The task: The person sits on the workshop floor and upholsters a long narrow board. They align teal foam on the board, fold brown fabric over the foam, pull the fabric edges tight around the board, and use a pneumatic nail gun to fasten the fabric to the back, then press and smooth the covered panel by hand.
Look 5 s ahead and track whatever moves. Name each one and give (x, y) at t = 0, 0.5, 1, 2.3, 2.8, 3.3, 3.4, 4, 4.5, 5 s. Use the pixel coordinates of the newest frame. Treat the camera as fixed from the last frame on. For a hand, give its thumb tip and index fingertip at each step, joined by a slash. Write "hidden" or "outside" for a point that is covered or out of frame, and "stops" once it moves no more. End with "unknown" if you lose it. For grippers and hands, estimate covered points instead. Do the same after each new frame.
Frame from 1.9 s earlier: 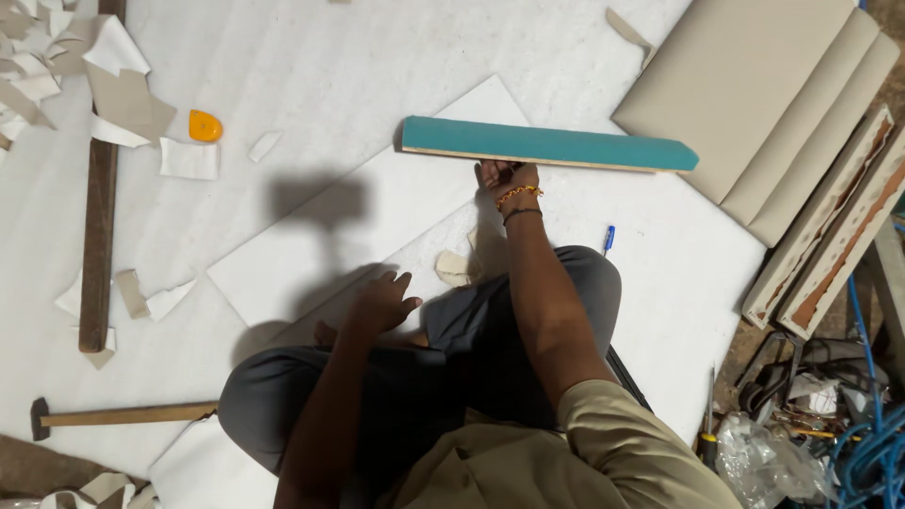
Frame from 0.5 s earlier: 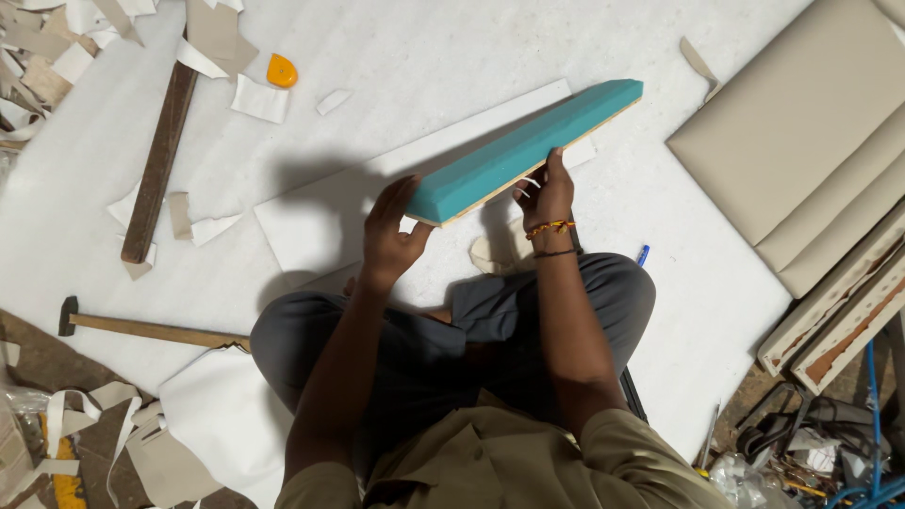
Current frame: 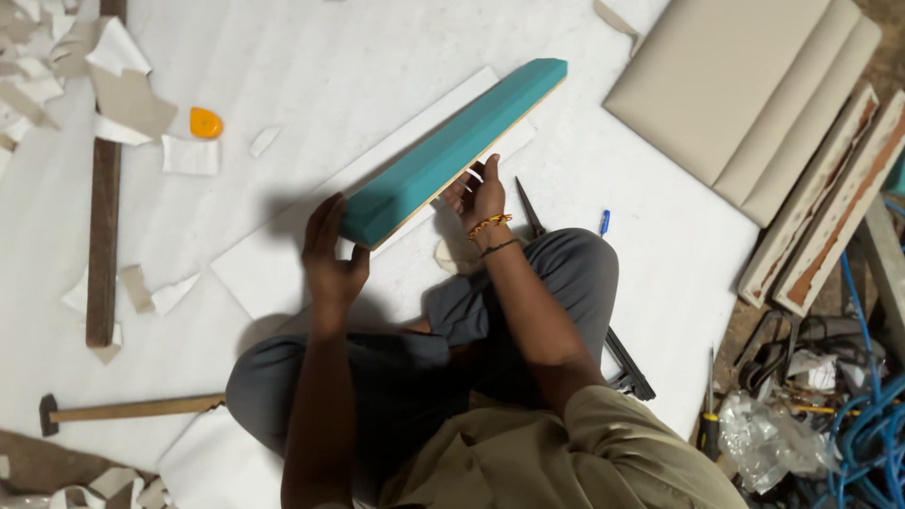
long plywood board with teal foam: (452, 153) (450, 160) (448, 151) (451, 149) (443, 149) (436, 156) (433, 162) (430, 151) (464, 147) (445, 160)
left hand: (361, 236)/(343, 200) (355, 249)/(357, 207) (360, 233)/(341, 192) (365, 232)/(347, 197) (359, 236)/(338, 200) (349, 238)/(331, 203) (336, 243)/(331, 203) (313, 247)/(315, 203) (326, 244)/(333, 230) (318, 242)/(285, 220)
right hand: (496, 156)/(463, 163) (493, 154)/(463, 167) (486, 165)/(486, 114) (497, 148)/(515, 94) (429, 211)/(385, 177) (523, 124)/(515, 75) (534, 121)/(530, 69) (571, 72)/(569, 51) (624, 54)/(615, 40) (609, 63)/(605, 51)

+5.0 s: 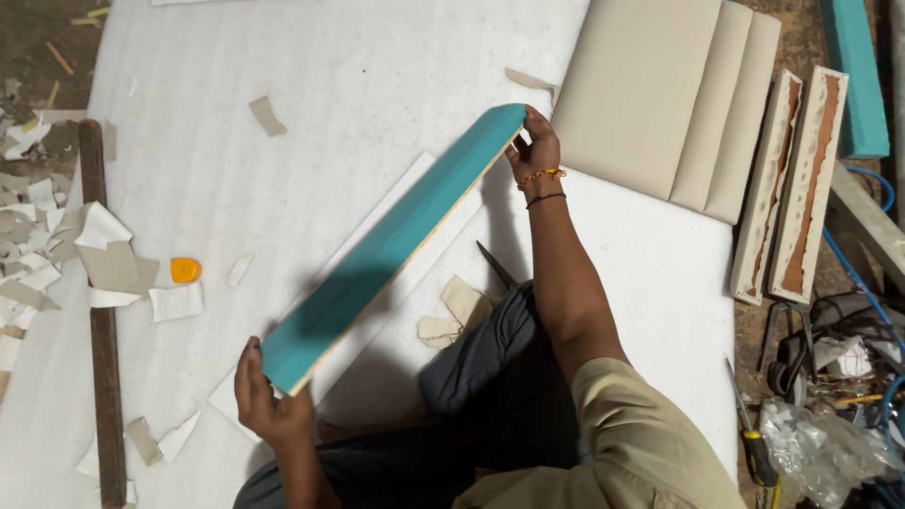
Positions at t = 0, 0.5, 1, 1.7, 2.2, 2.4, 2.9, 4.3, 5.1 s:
long plywood board with teal foam: (397, 246) (332, 258) (342, 295) (344, 309) (342, 310) (331, 314) (338, 314) (352, 307) (324, 284)
left hand: (290, 357)/(253, 347) (192, 397)/(175, 367) (180, 388)/(204, 392) (197, 390)/(209, 392) (158, 394)/(185, 403) (146, 409)/(163, 421) (169, 391)/(198, 404) (203, 393)/(223, 418) (183, 372)/(191, 382)
right hand: (530, 117)/(524, 108) (497, 114)/(497, 93) (469, 152)/(470, 166) (445, 167)/(447, 184) (452, 157)/(452, 177) (449, 162)/(446, 190) (446, 173)/(448, 196) (420, 194)/(424, 200) (414, 161)/(414, 158)

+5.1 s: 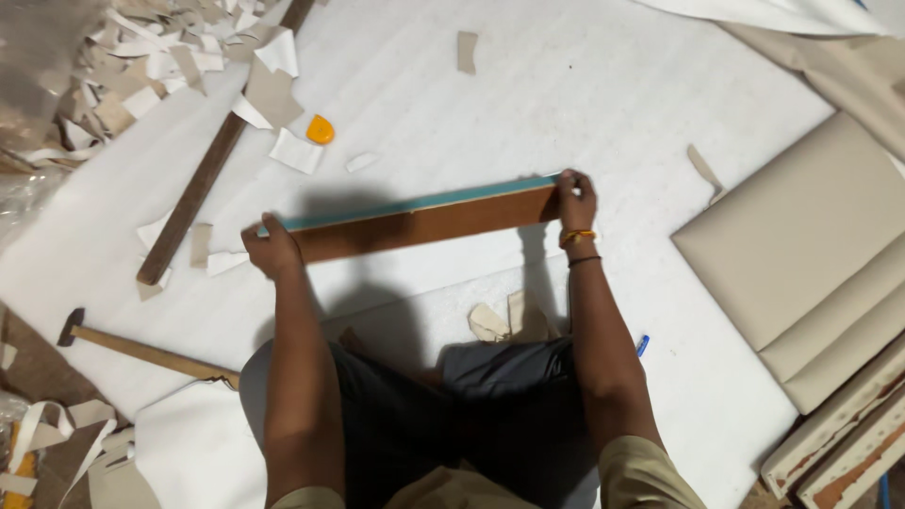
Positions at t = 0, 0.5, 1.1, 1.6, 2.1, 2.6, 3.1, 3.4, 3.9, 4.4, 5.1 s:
long plywood board with teal foam: (420, 218) (434, 204) (434, 210) (422, 224) (408, 247) (408, 245) (409, 250) (411, 250) (416, 252) (423, 252) (439, 246)
left hand: (268, 211)/(265, 223) (260, 220)/(255, 208) (279, 201)/(276, 205) (278, 202)/(273, 211) (297, 237)/(283, 255) (312, 254)/(302, 259) (300, 264)/(293, 265) (301, 268)/(290, 271) (307, 267)/(293, 277) (276, 245)/(281, 278) (308, 239)/(300, 273)
right hand: (563, 168)/(562, 166) (612, 179)/(616, 167) (591, 175)/(594, 167) (573, 184)/(573, 177) (539, 192)/(541, 200) (531, 201)/(538, 202) (532, 210)/(537, 207) (531, 211)/(539, 207) (532, 214)/(537, 206) (542, 203)/(546, 209) (558, 196)/(560, 202)

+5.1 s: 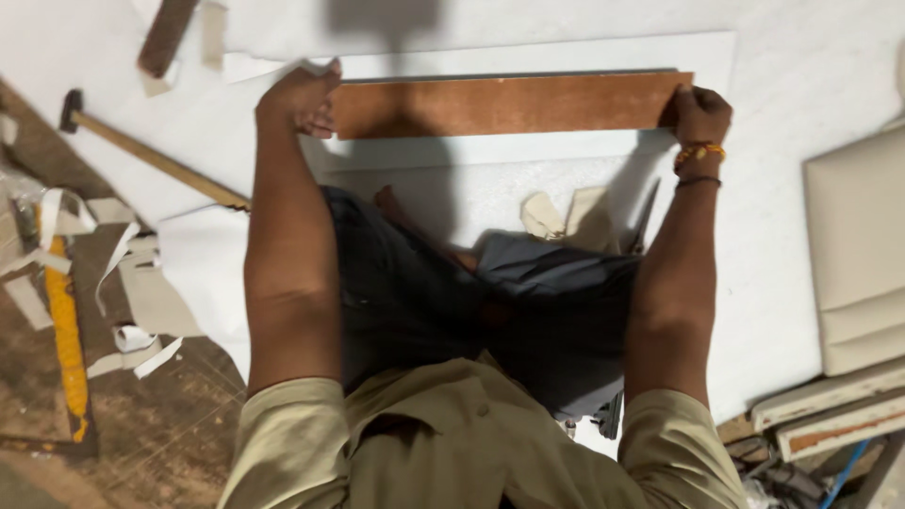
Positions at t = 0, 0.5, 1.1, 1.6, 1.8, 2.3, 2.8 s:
long plywood board with teal foam: (509, 105) (508, 107) (512, 105) (518, 102) (522, 102) (529, 111) (527, 111)
left hand: (348, 56)/(334, 99) (354, 70)/(336, 108) (353, 81)/(332, 110) (550, 75)/(553, 59) (651, 105)/(671, 74) (640, 148)/(678, 84) (633, 141)/(676, 85)
right hand: (683, 68)/(680, 77) (685, 74)/(682, 79) (681, 75)/(685, 76) (706, 126)/(708, 130) (689, 143)/(715, 147) (660, 157)/(695, 161) (658, 156)/(693, 159)

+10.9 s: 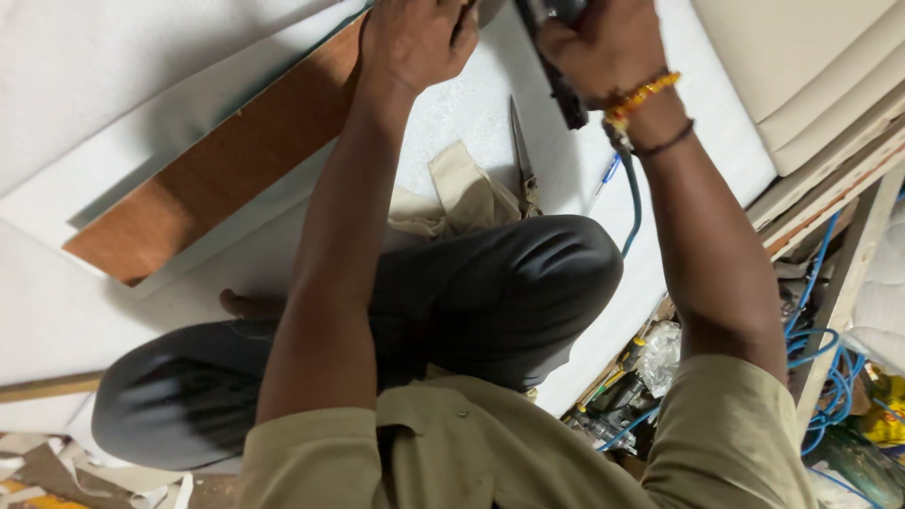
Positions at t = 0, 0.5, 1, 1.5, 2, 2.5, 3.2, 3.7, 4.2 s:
long plywood board with teal foam: (254, 141) (264, 137) (270, 119) (298, 113) (299, 110) (298, 104) (310, 88) (332, 50) (346, 24)
beige fabric strip with white backing: (247, 141) (267, 132) (276, 111) (299, 105) (300, 101) (304, 94) (349, 57) (358, 37) (368, 27)
pneumatic nail gun: (563, 49) (593, 64) (599, 70) stops
left hand: (458, 17)/(451, 8) (460, 6)/outside outside outside outside (57, 160)/(3, 161) (143, 201)/(135, 210) (179, 199)/(151, 193) (219, 211)/(231, 193)
right hand: (565, 32)/(575, 15) (562, 88)/(573, 69) outside (320, 255)/(286, 234) (180, 187)/(154, 151) (179, 185)/(160, 151) (243, 198)/(173, 133) (271, 170)/(199, 104) (301, 150)/(228, 81)

